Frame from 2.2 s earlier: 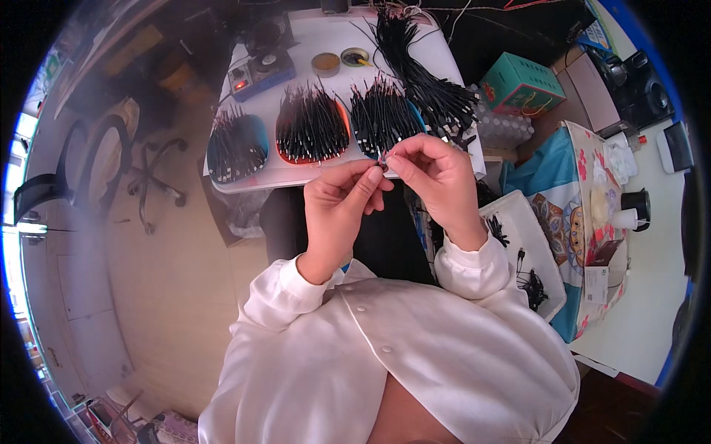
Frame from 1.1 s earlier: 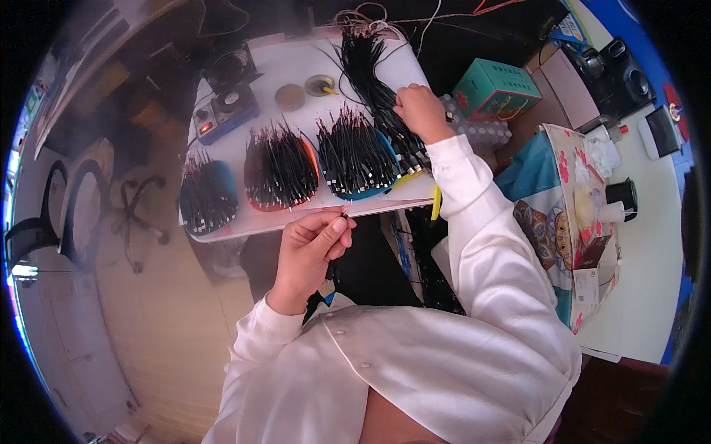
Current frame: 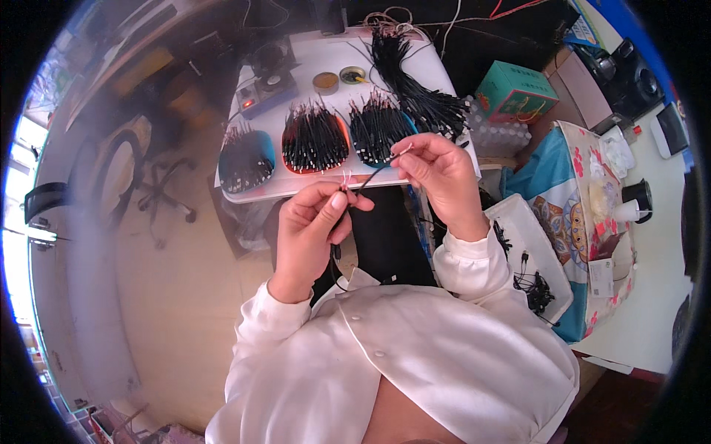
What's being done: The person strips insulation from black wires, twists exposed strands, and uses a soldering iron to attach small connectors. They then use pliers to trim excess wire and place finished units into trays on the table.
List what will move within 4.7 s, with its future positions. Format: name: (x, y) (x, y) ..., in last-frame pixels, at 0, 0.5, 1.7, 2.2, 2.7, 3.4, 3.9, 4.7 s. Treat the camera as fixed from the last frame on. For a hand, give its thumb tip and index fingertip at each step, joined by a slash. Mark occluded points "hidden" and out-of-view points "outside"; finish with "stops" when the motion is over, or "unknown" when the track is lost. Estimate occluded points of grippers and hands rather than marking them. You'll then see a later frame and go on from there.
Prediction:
bunch of black cables: (339, 222) (337, 207) (332, 206) (335, 214) (349, 227) (343, 225) (347, 221) (348, 218)
left hand: (339, 192)/(352, 193) (330, 206)/(342, 196) (324, 210)/(333, 198) (326, 215)/(341, 218) (346, 232)/(356, 228) (337, 232)/(349, 227) (343, 226)/(354, 224) (345, 223)/(352, 222)
right hand: (403, 163)/(397, 153) (385, 154)/(386, 152) (342, 192)/(339, 190) (349, 204)/(343, 198) (360, 212)/(353, 212) (352, 212)/(348, 213) (351, 208)/(351, 207) (346, 208)/(361, 207)

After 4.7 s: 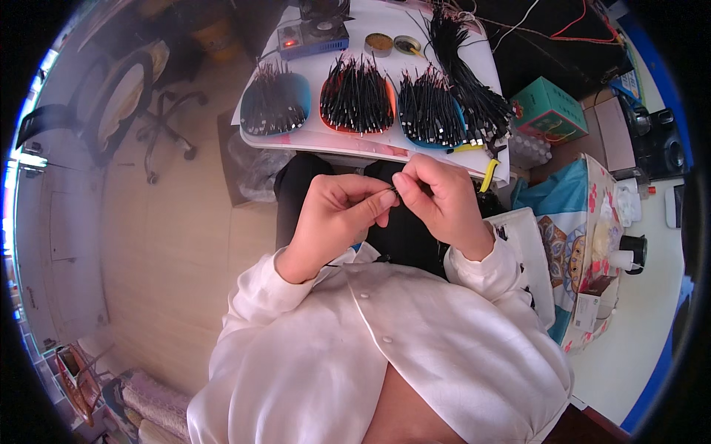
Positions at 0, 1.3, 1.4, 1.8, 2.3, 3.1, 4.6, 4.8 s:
bunch of black cables: (394, 193) (395, 197) (387, 196) (402, 203) (392, 220) (377, 240) (385, 251) (384, 254)
left hand: (389, 198)/(395, 198) (381, 206)/(388, 192) (383, 203)/(387, 195) (385, 205)/(395, 198) (388, 223)/(395, 221) (374, 217)/(387, 213) (387, 224)/(400, 223) (388, 227)/(404, 225)
right hand: (397, 183)/(411, 185) (418, 201)/(415, 191) (422, 209)/(423, 187) (414, 206)/(415, 196) (410, 229)/(414, 211) (412, 224)/(409, 209) (415, 231)/(414, 213) (415, 237)/(418, 225)

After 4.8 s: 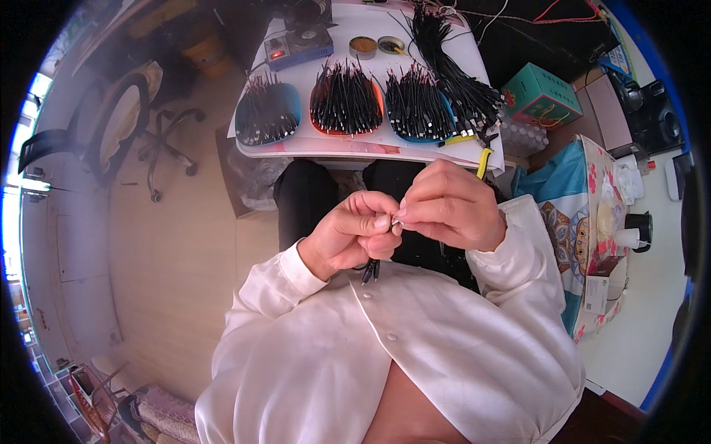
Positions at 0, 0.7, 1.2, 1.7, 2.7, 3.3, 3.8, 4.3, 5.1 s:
bunch of black cables: (378, 246) (394, 213) (355, 157) (298, 110) (289, 113) (266, 139) (267, 139) (266, 141) (423, 173)
left hand: (380, 220)/(395, 217) (386, 217)/(394, 211) (359, 147)/(362, 132) (357, 45)/(359, 41) (340, 40)/(339, 38) (284, 40)/(284, 38) (287, 40)/(286, 40) (285, 40)/(285, 40) (427, 176)/(428, 160)
right hand: (407, 228)/(407, 215) (416, 217)/(417, 206) (416, 179)/(424, 152) (374, 216)/(369, 206) (374, 218)/(369, 205) (374, 217)/(368, 205) (373, 218)/(368, 205) (373, 216)/(369, 204) (393, 212)/(390, 166)

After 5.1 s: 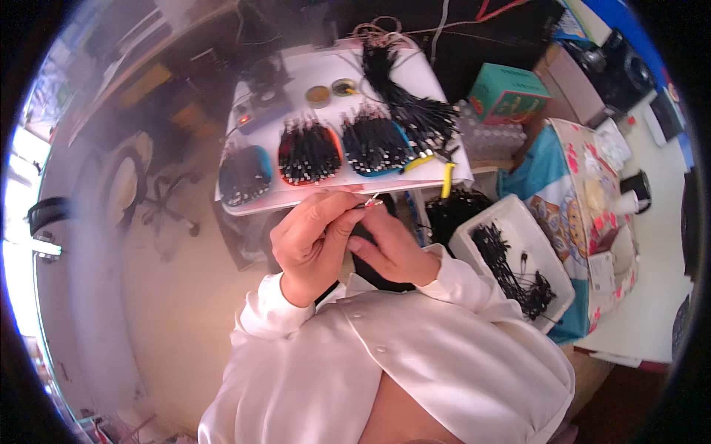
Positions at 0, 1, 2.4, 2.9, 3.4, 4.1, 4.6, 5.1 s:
bunch of black cables: (362, 206) (493, 241) hidden hidden hidden hidden hidden hidden
bunch of black cables: hidden hidden (240, 160) (242, 156) (269, 175) (341, 182) (338, 191) (342, 201)
left hand: (359, 210)/(354, 196) (300, 220)/(301, 211) (232, 156)/(233, 152) (235, 157)/(239, 154) (245, 159)/(254, 157) (332, 182)/(343, 185) (331, 188)/(345, 194) (336, 205)/(343, 212)
right hand: (349, 245)/(338, 206) (490, 245)/(497, 247) (300, 144)/(310, 145) (252, 153)/(250, 144) (275, 167)/(272, 168) (351, 172)/(349, 167) (347, 189)/(348, 184) (346, 201)/(347, 194)

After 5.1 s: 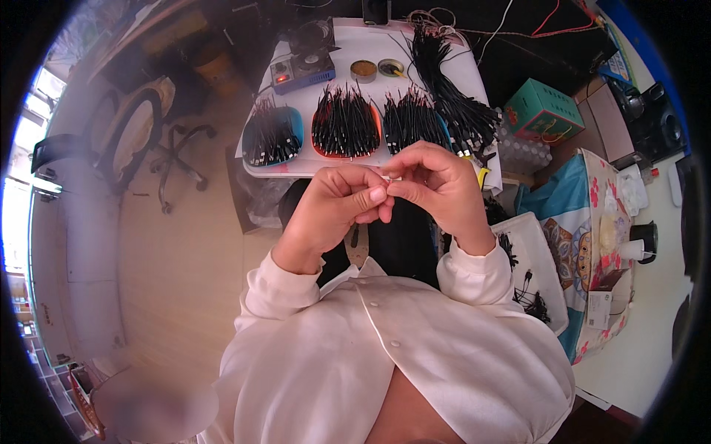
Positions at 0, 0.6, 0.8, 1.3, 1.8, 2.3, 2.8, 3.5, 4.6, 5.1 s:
bunch of black cables: (388, 184) (387, 190) (384, 192) (377, 188) (382, 192) (387, 194) (388, 184) (383, 150) (415, 167) (395, 159)
left hand: (380, 187)/(386, 196) (378, 196)/(386, 195) (372, 196)/(385, 189) (364, 195)/(375, 191) (370, 195)/(384, 193) (381, 198)/(393, 191) (382, 186)/(391, 187) (375, 126)/(385, 122) (408, 165)/(419, 166) (394, 158)/(402, 164)
right hand: (393, 185)/(394, 178) (394, 187)/(396, 183) (397, 188)/(394, 183) (387, 185)/(385, 178) (386, 186)/(387, 181) (395, 187)/(391, 181) (402, 168)/(389, 163) (396, 138)/(404, 137) (424, 154)/(414, 150) (461, 101)/(463, 98)

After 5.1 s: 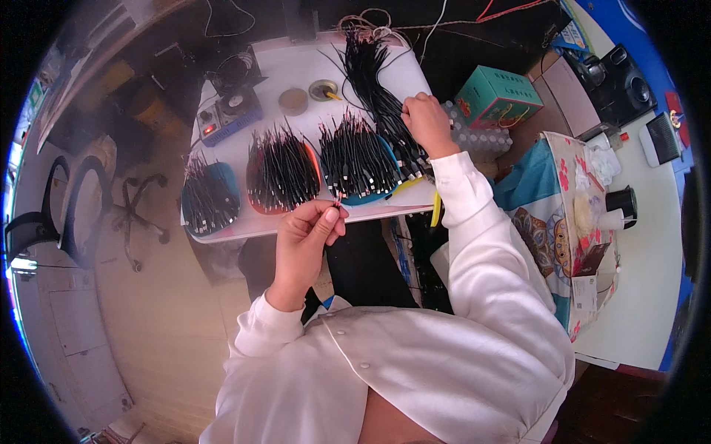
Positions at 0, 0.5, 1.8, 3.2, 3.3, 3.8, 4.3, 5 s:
bunch of black cables: (337, 211) (355, 206) (314, 276) (325, 296) (326, 295) (329, 303) (329, 308) (334, 298)
left hand: (334, 210)/(345, 214) (349, 172)/(362, 174) (299, 240)/(311, 240) (321, 299)/(334, 295) (319, 297)/(334, 296) (320, 303)/(335, 304) (323, 312)/(335, 308) (329, 305)/(340, 300)
right hand: (405, 113)/(408, 109) (435, 131)/(442, 127) (338, 264)/(325, 244) (336, 297)/(337, 290) (337, 295)/(336, 289) (341, 291)/(335, 291) (334, 297)/(329, 294) (334, 286)/(336, 284)

